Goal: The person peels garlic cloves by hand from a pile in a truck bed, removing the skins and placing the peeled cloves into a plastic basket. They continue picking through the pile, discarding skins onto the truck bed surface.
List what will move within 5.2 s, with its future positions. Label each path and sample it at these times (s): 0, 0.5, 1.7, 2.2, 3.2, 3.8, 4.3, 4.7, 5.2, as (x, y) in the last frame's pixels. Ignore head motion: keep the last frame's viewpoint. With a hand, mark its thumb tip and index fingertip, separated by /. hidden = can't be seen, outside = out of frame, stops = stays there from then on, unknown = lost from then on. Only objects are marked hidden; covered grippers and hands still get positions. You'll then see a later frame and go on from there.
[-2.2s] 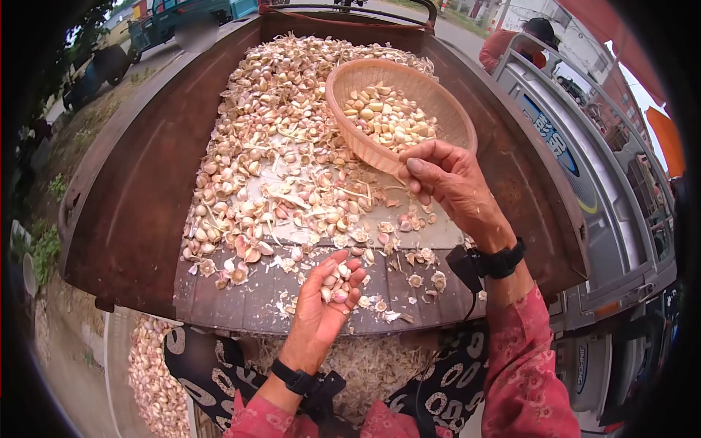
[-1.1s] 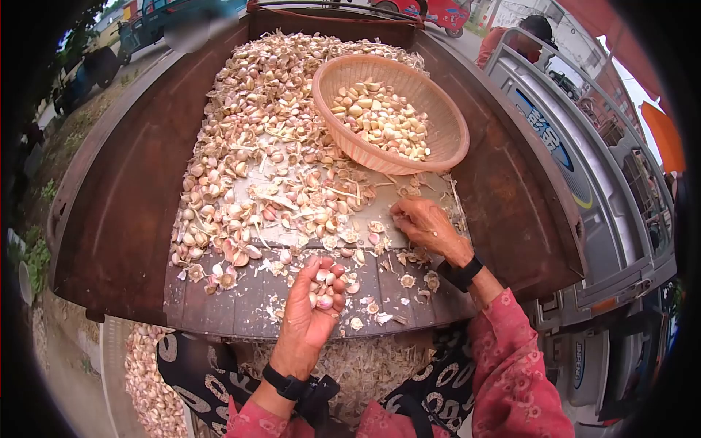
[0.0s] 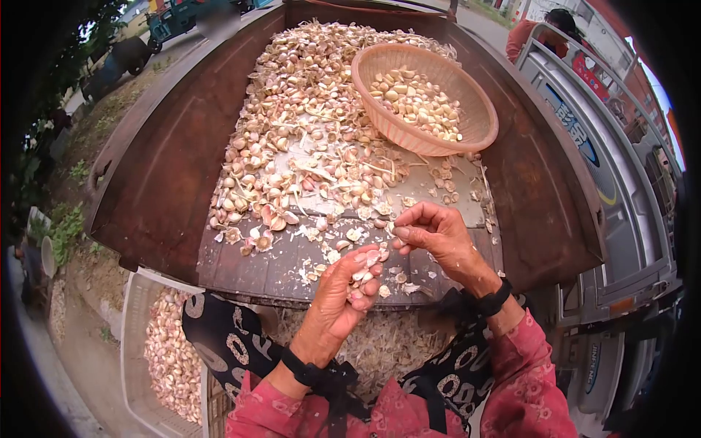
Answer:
handful of garlic cloves: (360, 280) (127, 366) hidden hidden hidden hidden hidden hidden hidden
handful of garlic cloves: hidden hidden hidden (342, 255) (326, 267) (297, 265) (275, 266) (285, 275) (300, 280)
white-skinned garlic clove: hidden hidden hidden hidden hidden hidden (298, 220) (288, 253) (276, 277)
left hand: (360, 257)/(373, 249) (110, 358)/(107, 341) (345, 235)/(352, 230) (330, 225)/(357, 232) (315, 241)/(338, 246) (284, 240)/(306, 237) (260, 238)/(279, 239) (275, 245)/(292, 251) (294, 248)/(310, 258)
right hand: (403, 230)/(397, 226) (429, 220)/(426, 214) (397, 227)/(397, 219) (386, 255)/(385, 246) (331, 219)/(331, 213) (311, 229)/(312, 221) (302, 225)/(305, 215) (293, 258)/(286, 254) outside

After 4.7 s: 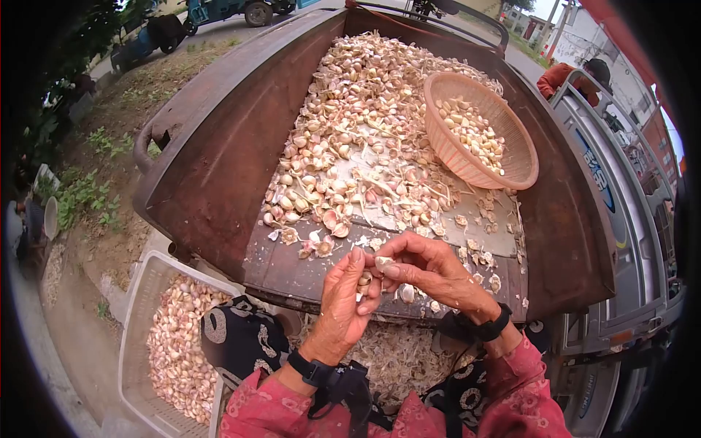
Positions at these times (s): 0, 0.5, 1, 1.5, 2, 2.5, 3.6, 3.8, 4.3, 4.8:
handful of garlic cloves: (364, 285) (373, 290) (373, 282) (379, 283) hidden hidden (389, 288) (378, 280) (384, 279) (385, 289)
pale garlic clove: hidden hidden hidden hidden hidden hidden hidden hidden (423, 225) (424, 275)
white-skinned garlic clove: (384, 264) (384, 287) (384, 319) hidden hidden hidden hidden hidden hidden hidden
left hand: (358, 254)/(372, 261) (371, 258)/(385, 270) (358, 247)/(388, 256) (385, 255)/(396, 257) (403, 260)/(404, 267) (410, 273)/(412, 281) (396, 265)/(413, 262) (383, 258)/(401, 256) (386, 254)/(396, 257) (413, 280)/(414, 267)
right hand: (391, 270)/(380, 264) outside (401, 329)/(387, 305) (428, 219)/(431, 216) (412, 259)/(410, 256) (420, 275)/(422, 271) (441, 241)/(435, 236) (430, 210)/(430, 206) (424, 232)/(424, 224) (428, 288)/(433, 273)

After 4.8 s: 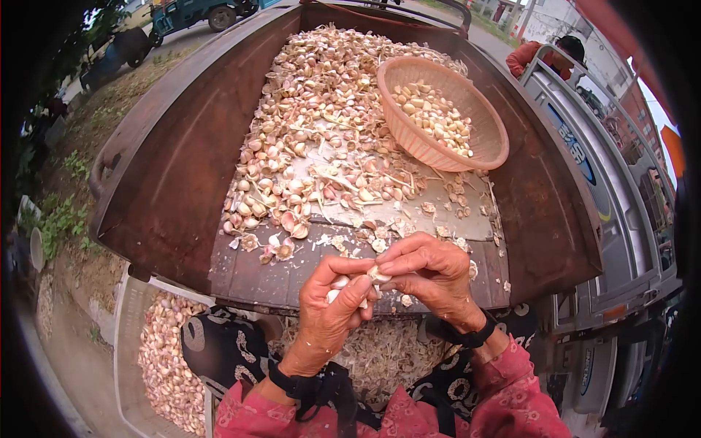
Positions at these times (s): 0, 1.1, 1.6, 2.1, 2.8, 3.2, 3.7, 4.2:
handful of garlic cloves: (337, 291) hidden (349, 293) (360, 290) (356, 290) (339, 280) (342, 274) (336, 277)
pale garlic clove: (378, 274) hidden (386, 276) (375, 269) (371, 272) (360, 266) hidden hidden
left hand: (365, 280)/(367, 265) outside (380, 279)/(377, 277) (358, 261)/(366, 264) (359, 265)/(363, 268) (353, 264)/(353, 270) (340, 249)/(352, 248) (334, 246)/(343, 253)
right hand: (384, 287)/(386, 271) outside (398, 280)/(390, 267) (388, 270)/(378, 264) (390, 261)/(379, 258) (367, 274)/(370, 259) (428, 162)/(426, 148) (400, 213)/(398, 206)

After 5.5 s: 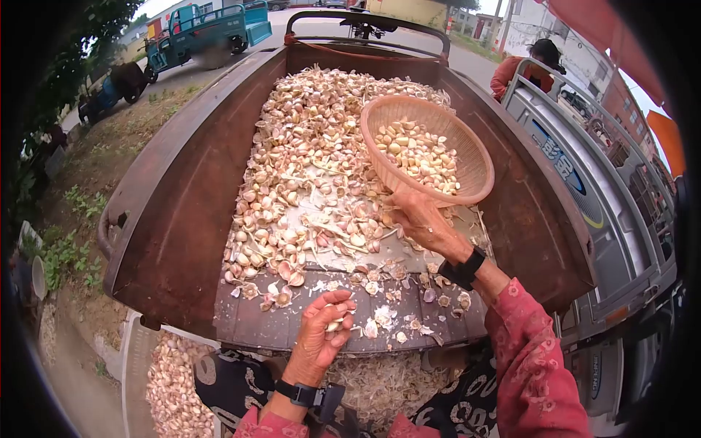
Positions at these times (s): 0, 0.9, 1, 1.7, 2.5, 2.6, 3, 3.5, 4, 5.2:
handful of garlic cloves: (335, 321) (342, 318) (340, 322) (342, 322) (343, 322) (344, 321) (347, 314) (366, 328) (318, 343) hidden
left hand: (342, 306)/(343, 296) (340, 298)/(348, 297) (340, 304)/(347, 299) (343, 305)/(353, 299) (343, 304)/(353, 299) (343, 301)/(355, 298) (341, 287)/(354, 294) (373, 301)/(380, 295) (299, 322)/(308, 310) (349, 290)/(356, 275)
right hand: (396, 213)/(393, 202) (410, 236)/(411, 230) (408, 253)/(410, 250) (398, 266)/(391, 251) outside outside (404, 272)/(403, 260) (382, 299)/(384, 293) (410, 250)/(404, 243) outside

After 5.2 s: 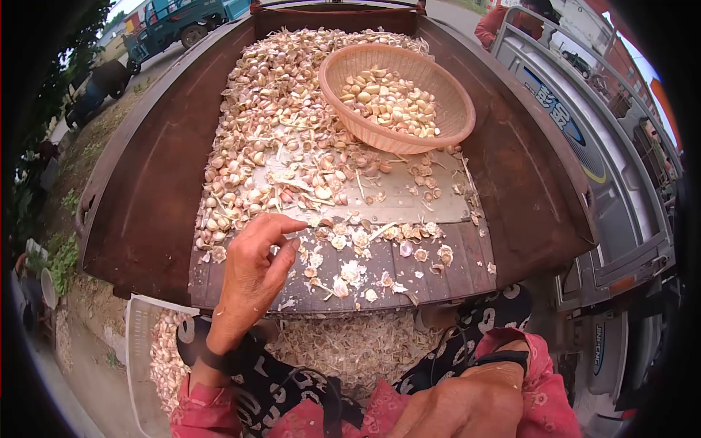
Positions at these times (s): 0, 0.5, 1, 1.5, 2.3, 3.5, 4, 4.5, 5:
small garlic clove: hidden hidden (314, 260) (320, 277) (305, 250) hidden (284, 258) (300, 258) hidden
purple-skinned garlic clove: hidden hidden hidden hidden hidden (364, 178) (303, 398) (291, 303) (289, 255)
left hand: (291, 243)/(297, 226) (324, 227)/(327, 219) (312, 258)/(318, 252) (301, 258)/(330, 259) (306, 251)/(305, 236) outside (277, 257)/(287, 250) (288, 253)/(297, 250) (289, 241)/(312, 238)
right hand: outside (458, 436)/outside (410, 377)/(387, 370) (333, 272)/(324, 255) (311, 247)/(307, 241) (364, 182)/(371, 181) (316, 394)/(272, 374) outside (301, 265)/(280, 247)

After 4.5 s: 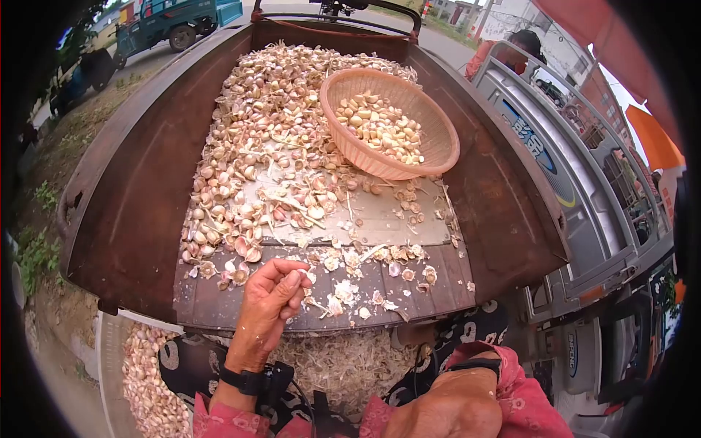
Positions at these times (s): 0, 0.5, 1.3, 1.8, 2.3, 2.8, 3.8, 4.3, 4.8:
small handful of pinkish garlic cloves: hidden (309, 292) (298, 285) (297, 294) (299, 294) (314, 297) (292, 277) (293, 287) (299, 297)
purple-skinned garlic clove: (328, 320) (304, 273) hidden hidden hidden hidden hidden hidden hidden
unpeeled garlic clove: hidden hidden hidden hidden hidden hidden hidden (343, 218) (320, 283)
left hand: (297, 271)/(303, 268) (293, 260)/(317, 257) (292, 258)/(306, 255) (296, 272)/(303, 271) (300, 272)/(306, 271) (301, 274)/(322, 277) (280, 259)/(298, 252) (305, 262)/(310, 256) (321, 287)/(322, 283)
right hand: outside (316, 284)/(296, 265) (350, 235)/(349, 225) outside outside outside (323, 221)/(326, 213) (342, 219)/(342, 215) (329, 284)/(325, 273)

